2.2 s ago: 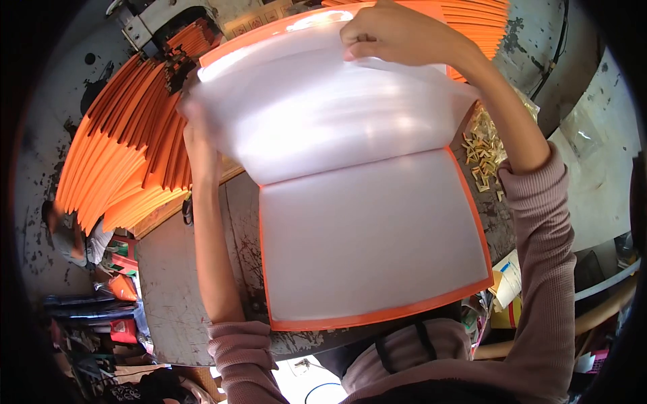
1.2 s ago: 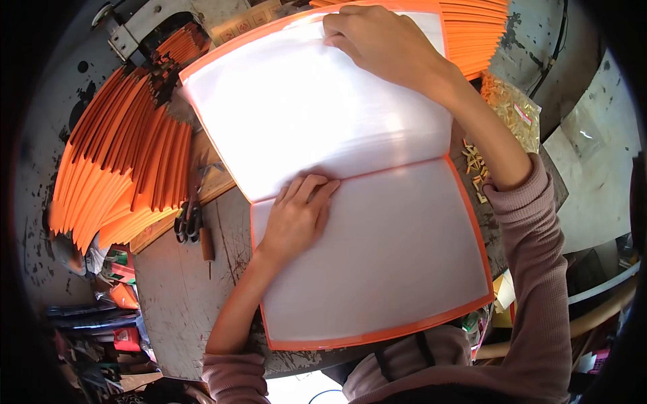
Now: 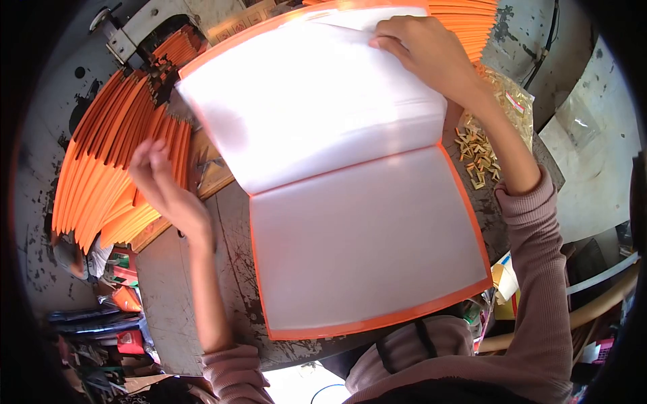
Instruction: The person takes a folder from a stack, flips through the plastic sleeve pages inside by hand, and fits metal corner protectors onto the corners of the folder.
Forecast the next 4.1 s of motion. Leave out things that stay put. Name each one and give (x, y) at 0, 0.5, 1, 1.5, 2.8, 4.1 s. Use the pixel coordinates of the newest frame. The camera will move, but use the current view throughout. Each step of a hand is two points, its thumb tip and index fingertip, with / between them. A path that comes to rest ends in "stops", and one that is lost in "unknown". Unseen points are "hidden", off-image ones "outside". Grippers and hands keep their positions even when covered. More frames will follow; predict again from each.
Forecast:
orange folder with clear plastic sleeves: (349, 172) (343, 170) (342, 168) (334, 168) (342, 152) (355, 178)
left hand: (161, 153)/(166, 132) (294, 183)/(315, 164) (271, 167)/(283, 136) (255, 193)/(257, 180) (330, 199)/(339, 161) (329, 231)/(327, 225)
right hand: (376, 40)/(381, 36) (419, 290)/(376, 253) (418, 252)/(383, 236) (392, 152)/(378, 127) outside (497, 276)/(484, 240)

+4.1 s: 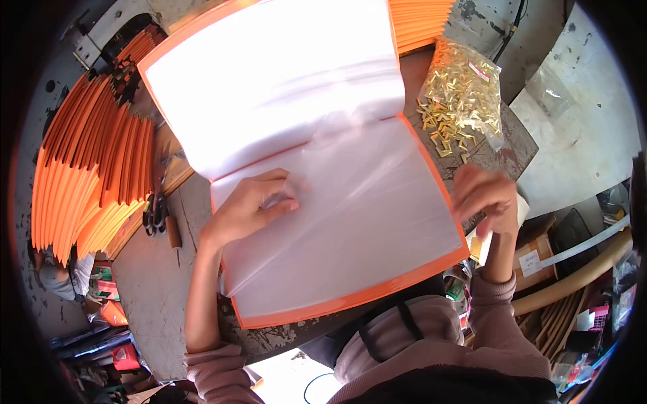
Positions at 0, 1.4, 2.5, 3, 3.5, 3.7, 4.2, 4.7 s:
orange folder with clear plastic sleeves: (308, 151) (323, 150) (317, 144) stops
left hand: (288, 210)/(286, 205) (331, 242)/(326, 230) (354, 258)/(328, 238) (352, 260)/(331, 241) (339, 242)/(324, 236) (352, 250)/(335, 239) (331, 233)/(331, 225) (335, 259)/(334, 231)
right hand: (473, 242)/(454, 205) (440, 242)/(430, 223) (429, 201)/(428, 194) (431, 176)/(427, 188) (441, 223)/(434, 206) (431, 189)/(432, 181) (442, 242)/(432, 223) (427, 172)/(429, 163)

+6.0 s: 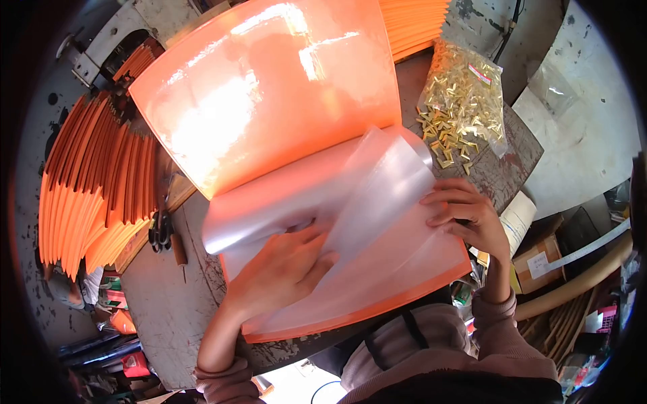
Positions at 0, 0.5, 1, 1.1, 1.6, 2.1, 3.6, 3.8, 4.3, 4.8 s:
orange folder with clear plastic sleeves: (309, 164) (310, 163) (312, 166) (312, 163) (311, 166) (306, 168) (292, 172) (295, 168) stops
left hand: (331, 260)/(334, 238) (337, 278)/(327, 254) (335, 268)/(323, 253) (335, 273)/(323, 256) (337, 269)/(326, 253) (336, 260)/(321, 250) (137, 244)/(213, 215) (188, 197)/(223, 182) (324, 232)/(323, 186) (313, 239)/(314, 192)
right hand: (437, 239)/(433, 219) (426, 185)/(428, 187) (445, 247)/(437, 224) (440, 234)/(436, 217) (447, 253)/(444, 185) (437, 221)/(433, 215) (497, 178)/(452, 180) (456, 207)/(431, 193) (373, 209)/(355, 159) (382, 249)/(365, 191)

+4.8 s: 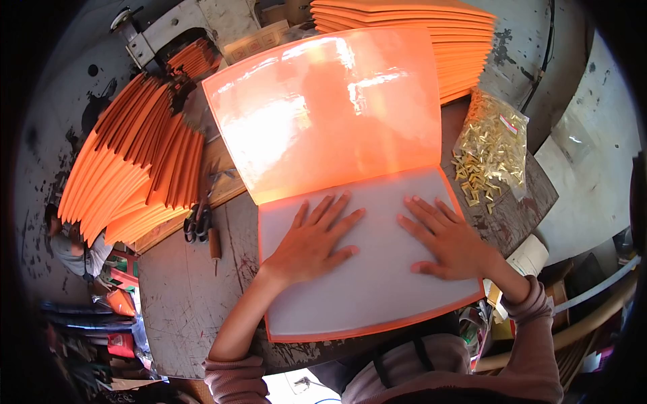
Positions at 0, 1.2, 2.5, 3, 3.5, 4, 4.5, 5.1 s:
orange folder with clear plastic sleeves: (350, 186) (364, 180) (371, 164) (378, 151) (379, 156) (378, 157) (375, 157) (369, 162)
left hand: (354, 252)/(361, 212) (345, 316)/(351, 276) (415, 29)/(403, 28) (423, 33)/(419, 25) (436, 36)/(441, 29) (432, 35)/(443, 27) (433, 35)/(442, 25) (433, 38)/(434, 25)
right hand: (413, 269)/(405, 217) (451, 257)/(458, 200) (459, 178)/(464, 165) (464, 181)/(462, 169) (464, 181)/(460, 169) (474, 173)/(464, 154) (463, 174)/(464, 166) (467, 160)/(462, 150)

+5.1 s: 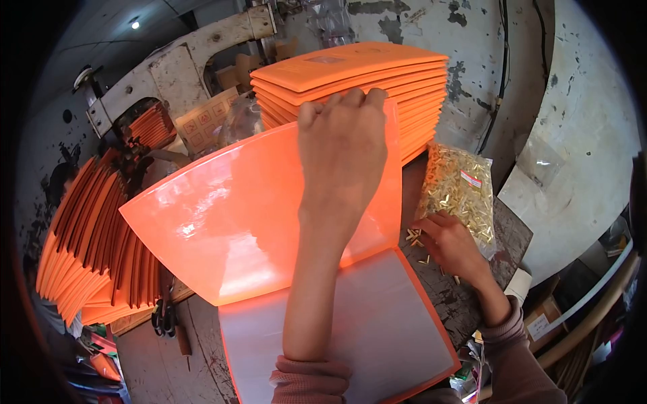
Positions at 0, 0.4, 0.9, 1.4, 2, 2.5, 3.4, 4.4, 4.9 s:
orange folder with clear plastic sleeves: (311, 280) (311, 279) (326, 270) (339, 260) (337, 261) (327, 261) stops
gold metal corner protector: (416, 228) (416, 218) (424, 85) (409, 105) (409, 108) (406, 109) (411, 114) (404, 112) (412, 120)
left hand: (374, 116)/(375, 96) (377, 118)/(373, 103) (392, 115)/(381, 113) (397, 118)/(383, 108) (399, 119)/(382, 111) (398, 117)/(387, 110) (400, 122)/(397, 106) (396, 120)/(390, 112) (404, 123)/(395, 118)
right hand: (426, 236)/(420, 228) (422, 221)/(422, 217) (443, 81)/(431, 68) (420, 106)/(409, 97) (417, 108)/(411, 102) (416, 111)/(408, 103) (418, 117)/(411, 109) (410, 115)/(404, 110) (418, 120)/(411, 116)

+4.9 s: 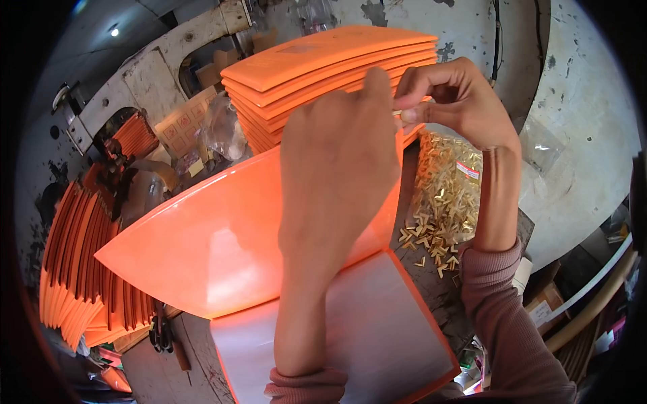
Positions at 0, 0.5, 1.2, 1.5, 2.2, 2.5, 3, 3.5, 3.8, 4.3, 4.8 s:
orange folder with clear plastic sleeves: (303, 287) (315, 293) (313, 292) (316, 298) (307, 296) (305, 292) (295, 299) stops
gold metal corner protector: (398, 114) (405, 119) (404, 122) (394, 113) (379, 102) (375, 102) stops
left hand: (388, 120)/(376, 114) (396, 132)/(376, 121) (391, 128)/(377, 125) (384, 126)/(370, 106) (369, 123)/(364, 100) (366, 120)/(361, 102) (369, 120)/(365, 96) (367, 118)/(363, 94) (366, 119)/(362, 93) (368, 121)/(362, 95) (368, 124)/(364, 96)
right hand: (406, 114)/(397, 109) (420, 111)/(409, 104) (414, 119)/(409, 113) (404, 115)/(394, 109) (382, 167)/(394, 142) (379, 155)/(390, 131) (384, 171)/(399, 146) (382, 168)/(395, 140) (379, 167)/(393, 140) (398, 174)/(411, 145) unknown

